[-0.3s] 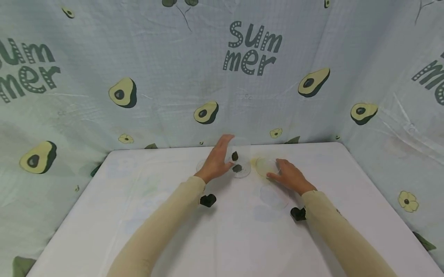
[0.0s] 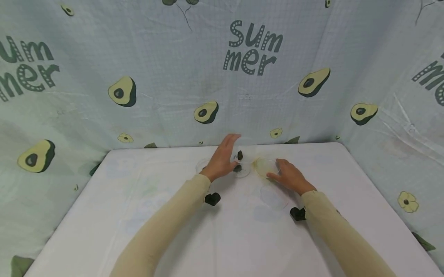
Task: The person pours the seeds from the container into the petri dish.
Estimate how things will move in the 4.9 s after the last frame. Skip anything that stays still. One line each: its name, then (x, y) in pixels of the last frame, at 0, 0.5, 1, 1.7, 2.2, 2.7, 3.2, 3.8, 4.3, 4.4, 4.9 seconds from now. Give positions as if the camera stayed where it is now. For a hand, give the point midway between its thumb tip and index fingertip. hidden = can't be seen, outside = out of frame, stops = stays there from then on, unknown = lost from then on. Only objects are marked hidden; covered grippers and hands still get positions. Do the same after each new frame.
clear plastic container: (245, 150) (250, 150) (255, 153) (262, 154) (266, 155) (266, 156) (269, 156) (270, 156) (269, 154) (268, 154) (260, 152)
pile of dark seeds: (240, 155) (243, 155) (248, 156) hidden hidden hidden hidden (268, 167) stops
left hand: (236, 149) (241, 149) (248, 151) (253, 151) (259, 151) (263, 152) (270, 154) (271, 155) (269, 153) (268, 152) (260, 149)

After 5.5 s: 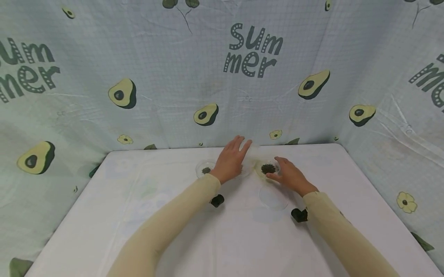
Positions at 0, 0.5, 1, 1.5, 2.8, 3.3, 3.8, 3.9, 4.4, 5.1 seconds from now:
clear plastic container: (246, 154) (240, 154) (237, 155) (231, 155) (206, 157) (197, 156) (188, 156) (186, 156) (179, 158) (175, 163)
left hand: (243, 152) (236, 153) (232, 154) (227, 155) (200, 156) (192, 157) (183, 158) (181, 158) (175, 159) (168, 163)

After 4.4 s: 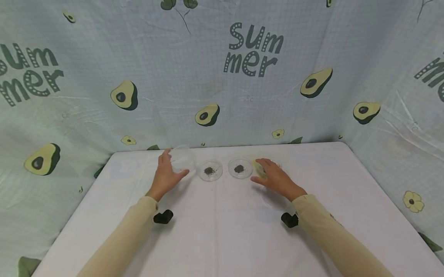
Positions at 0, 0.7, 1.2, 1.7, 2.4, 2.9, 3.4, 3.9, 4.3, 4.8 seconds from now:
clear plastic container: (180, 158) (176, 164) (175, 165) (174, 165) stops
left hand: (176, 159) (170, 164) (169, 165) (169, 164) (182, 154) (194, 154) (205, 156) (213, 159) (215, 163) (218, 167)

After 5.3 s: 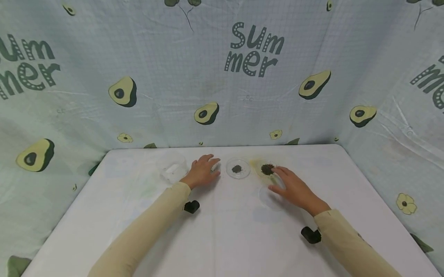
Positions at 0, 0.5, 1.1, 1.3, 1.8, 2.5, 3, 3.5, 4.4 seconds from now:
clear petri dish lid: (273, 197) (273, 197) (273, 197) (273, 197) (273, 197) (272, 194) (272, 190) (272, 183) (272, 174)
right hand: (268, 178) (269, 185) (269, 197) (269, 198) (269, 197) (268, 193) (268, 187) (269, 180) (268, 174)

